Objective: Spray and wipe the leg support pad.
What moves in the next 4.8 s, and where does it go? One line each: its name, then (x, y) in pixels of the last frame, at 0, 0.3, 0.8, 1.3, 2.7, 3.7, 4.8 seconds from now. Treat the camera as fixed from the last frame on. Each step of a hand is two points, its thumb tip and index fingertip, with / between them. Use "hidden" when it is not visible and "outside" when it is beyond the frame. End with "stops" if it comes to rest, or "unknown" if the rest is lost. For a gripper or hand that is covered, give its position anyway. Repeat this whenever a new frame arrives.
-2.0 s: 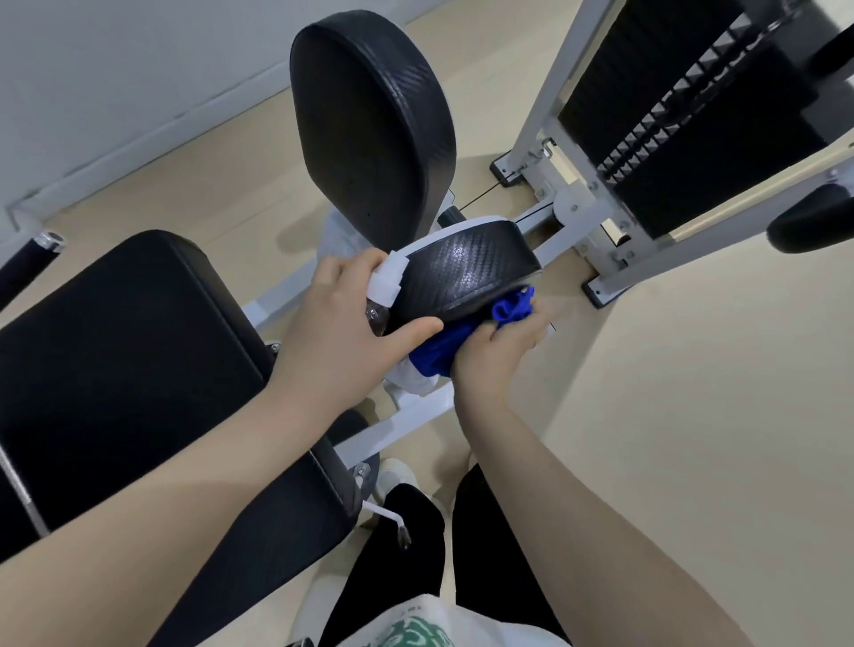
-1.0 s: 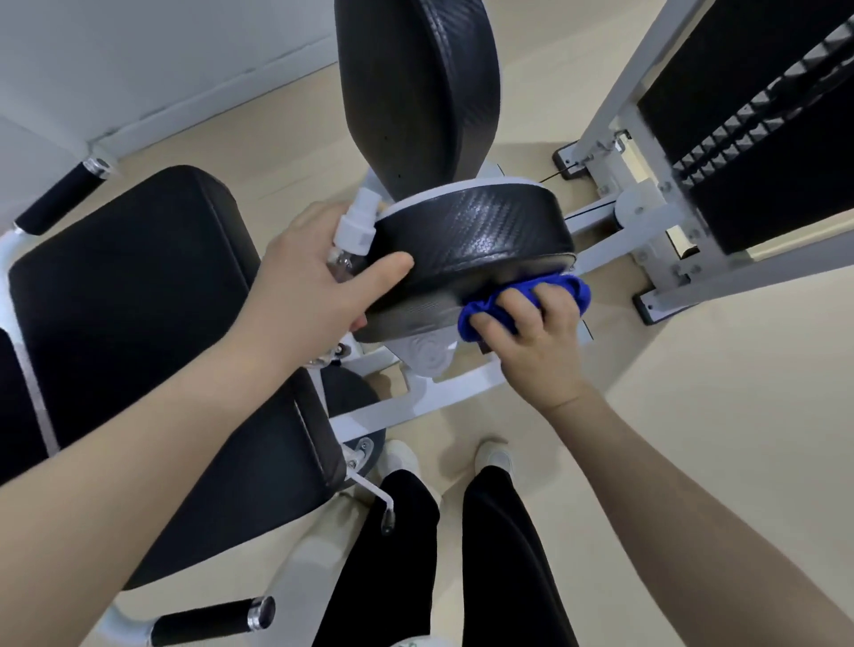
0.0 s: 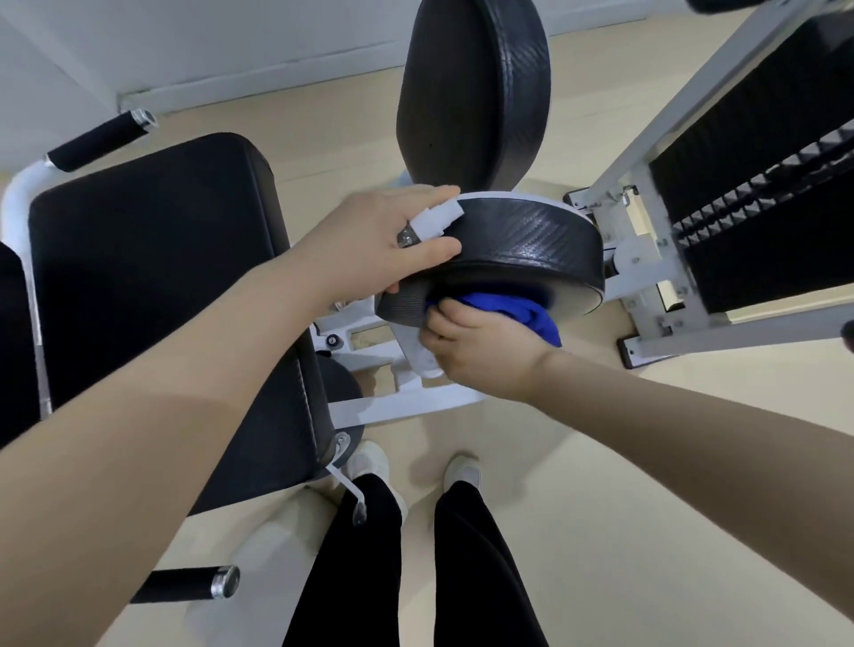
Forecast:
small clear spray bottle: (411, 233) (423, 222) (433, 217) (433, 212) (415, 228) (409, 229) (418, 228)
blue cloth: (510, 312) (540, 335) (521, 343) (532, 358) (436, 321) (480, 332) (459, 288)
black oval leg pad: (500, 257) (506, 261) (506, 264) (492, 260) (499, 269) (502, 277) (527, 265)
left hand: (458, 232)/(468, 178) (466, 230)/(481, 185) (473, 226)/(481, 201) (476, 218)/(476, 205) (465, 230)/(457, 208) (456, 225)/(450, 210) (465, 219)/(473, 198)
right hand: (474, 346)/(474, 335) (513, 368)/(514, 363) (479, 367)/(476, 355) (491, 373)/(490, 362) (408, 349)/(406, 339) (466, 377)/(477, 377) (438, 298)/(412, 299)

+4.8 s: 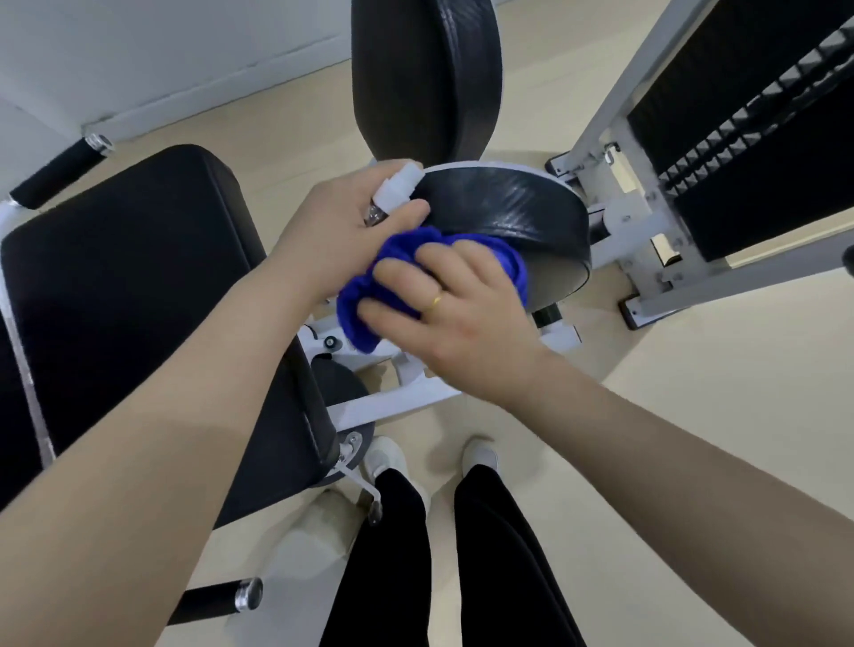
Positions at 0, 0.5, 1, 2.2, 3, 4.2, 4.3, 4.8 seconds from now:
small clear spray bottle: (378, 211) (370, 223) (382, 207) (370, 222) (390, 206) (360, 73) (375, 78) (372, 144)
blue cloth: (427, 267) (437, 321) (431, 314) (521, 325) (474, 229) (506, 58) (507, 58) (477, 51)
black oval leg pad: (496, 233) (460, 231) (474, 226) (463, 230) (440, 227) (360, 105) stops
black oval leg pad: (427, 77) (427, 77) (427, 77) (427, 77) (427, 77) (381, 32) (386, 38) (364, 36)
left hand: (423, 194)/(431, 171) (410, 208)/(430, 181) (423, 198)/(443, 166) (409, 203)/(423, 180) (419, 205)/(435, 156) (312, 91)/(378, 54) (328, 104)/(386, 56) (327, 177)/(380, 131)
right hand: (406, 280)/(381, 286) (410, 342)/(419, 347) (399, 341)/(405, 333) (496, 353)/(497, 345) (481, 263)/(459, 251) (444, 23)/outside (445, 22)/outside outside

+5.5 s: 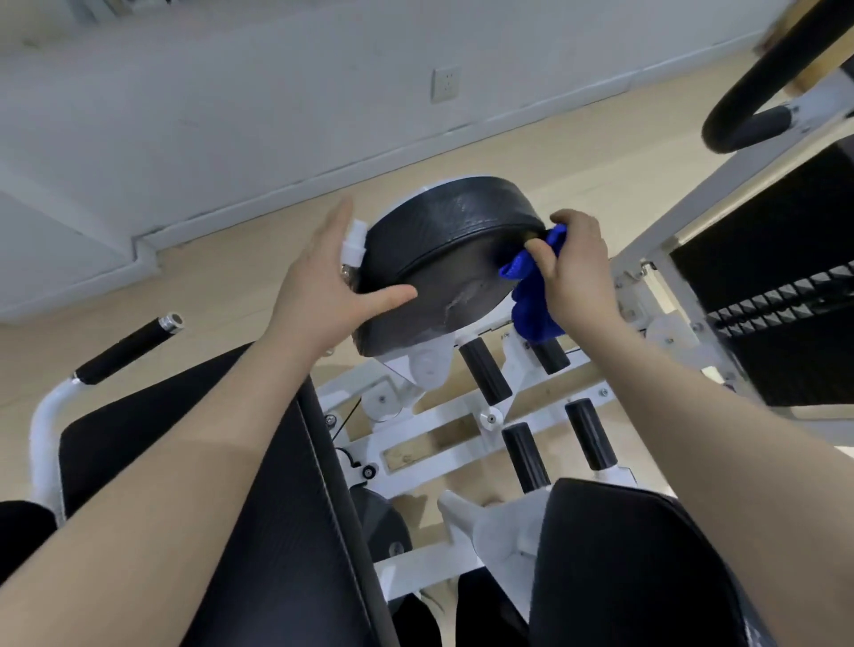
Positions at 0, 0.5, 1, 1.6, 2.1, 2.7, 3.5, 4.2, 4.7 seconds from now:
small clear spray bottle: (350, 269) (345, 289) (342, 306) (341, 297) (344, 284) (343, 292) (341, 300) (316, 396) (310, 441)
blue cloth: (534, 287) (484, 290) (491, 301) (511, 287) (502, 313) (508, 251) (519, 230) (442, 236) (435, 369)
black oval leg pad: (447, 264) (437, 263) (436, 263) (438, 256) (447, 257) (435, 261) (436, 269) (401, 301) (415, 290)
left hand: (411, 286)/(358, 204) (410, 297)/(372, 261) (412, 307)/(369, 273) (414, 300)/(372, 260) (410, 295)/(382, 255) (408, 301)/(377, 255) (399, 304)/(367, 264) (327, 380)/(351, 319) (324, 420)/(342, 358)
right hand: (536, 233)/(552, 218) (516, 250)/(512, 245) (519, 280)/(523, 263) (526, 269)/(526, 266) (510, 287)/(513, 305) (534, 225)/(525, 198) (526, 196)/(498, 185) (465, 240)/(451, 223) (394, 381)/(386, 384)

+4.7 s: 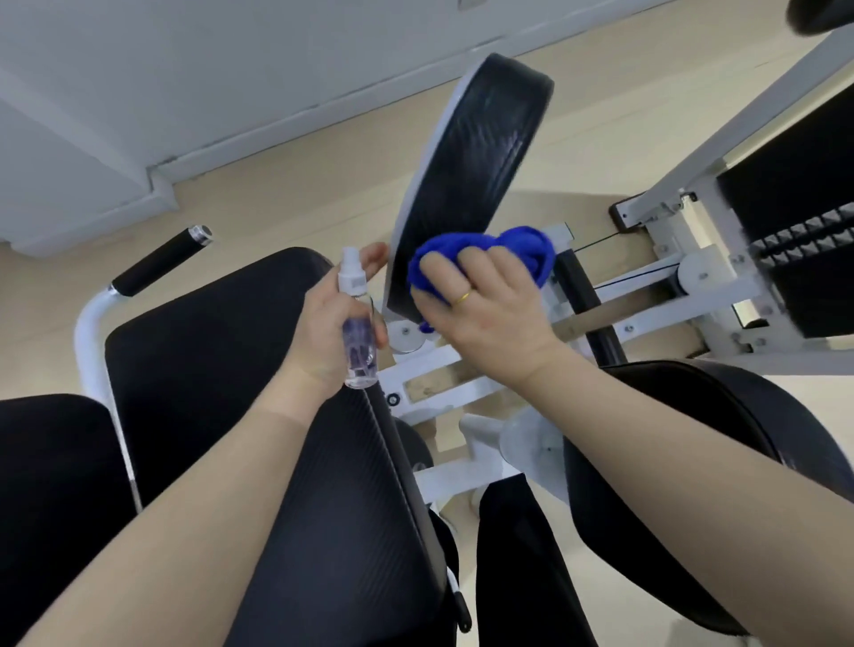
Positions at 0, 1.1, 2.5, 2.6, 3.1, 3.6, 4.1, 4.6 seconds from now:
small clear spray bottle: (358, 331) (393, 206) (383, 221) (385, 218) (386, 220) (387, 214) (388, 202) (386, 209)
blue cloth: (487, 256) (549, 134) (519, 192) (505, 210) (462, 231) (428, 265) (500, 218) (545, 232)
black oval leg pad: (467, 173) (502, 143) (499, 141) (505, 139) (506, 138) (509, 142) (513, 140) (504, 151)
left hand: (373, 308)/(387, 250) (421, 148)/(424, 157) (422, 210)/(404, 186) (426, 204)/(407, 183) (432, 201)/(409, 181) (432, 203)/(408, 183) (431, 196)/(421, 164) (421, 199)/(411, 163)
right hand: (445, 268)/(435, 274) (549, 150)/(560, 113) (542, 191)/(567, 166) (536, 203)/(561, 179) (474, 228)/(501, 210) (441, 268)/(454, 255) (526, 207)/(547, 189) (568, 215)/(564, 213)

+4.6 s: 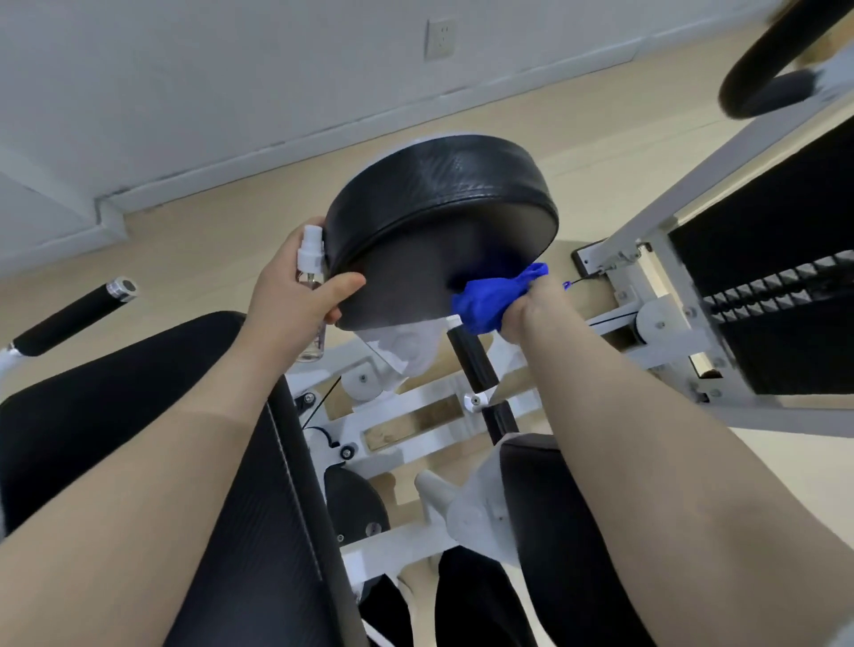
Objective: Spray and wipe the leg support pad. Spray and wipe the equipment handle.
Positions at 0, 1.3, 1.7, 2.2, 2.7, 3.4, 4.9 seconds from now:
small clear spray bottle: (311, 284) (239, 379) (288, 318) (319, 281) (347, 278) (391, 367) outside
blue cloth: (494, 296) (393, 391) (367, 226) (532, 205) (568, 278) (597, 294) outside
black oval leg pad: (438, 229) (389, 259) (372, 265) (435, 230) (462, 236) (492, 254) (492, 254)
left hand: (351, 274)/(339, 237) (258, 375)/(306, 308) (305, 304)/(324, 259) (343, 204)/(348, 226) (359, 203)/(365, 221) (416, 293)/(425, 325) outside
right hand: (517, 280)/(512, 278) (369, 421)/(354, 385) (405, 204)/(375, 171) (562, 178)/(542, 154) (594, 266)/(588, 241) (635, 267)/(657, 235) outside

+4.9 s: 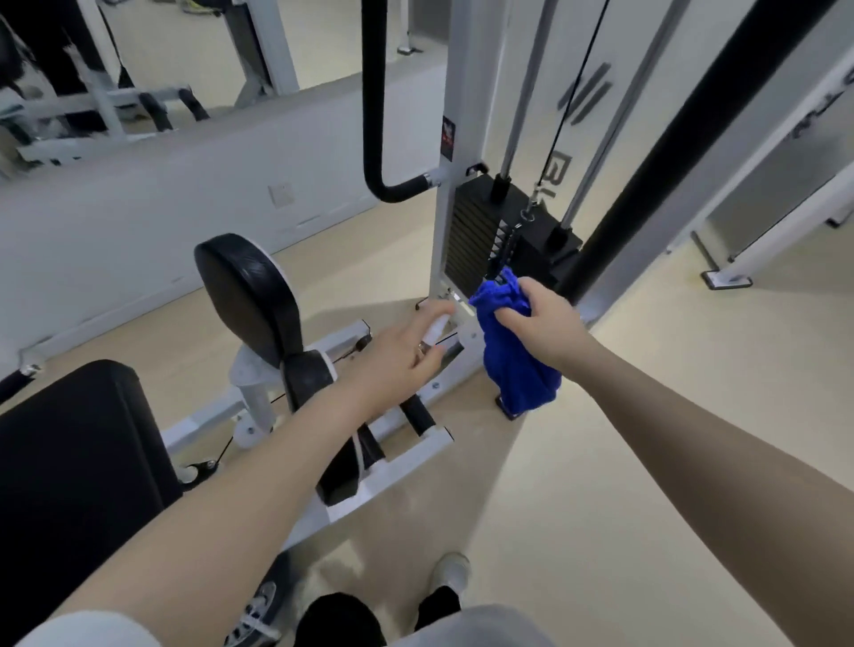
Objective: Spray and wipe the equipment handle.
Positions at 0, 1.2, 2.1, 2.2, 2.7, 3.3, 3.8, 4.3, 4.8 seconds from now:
small clear spray bottle: (430, 339) outside outside (734, 14) (705, 50) (699, 53) (701, 50) (711, 45) (631, 100)
blue cloth: (514, 347) outside outside outside outside outside outside outside outside
left hand: (444, 339)/(459, 304) outside outside outside (771, 27)/(768, 18) (766, 25)/(765, 15) (771, 23)/(772, 14) (781, 18)/outside (672, 47)/(689, 5)
right hand: (499, 303)/(500, 304) outside outside outside outside outside outside outside outside

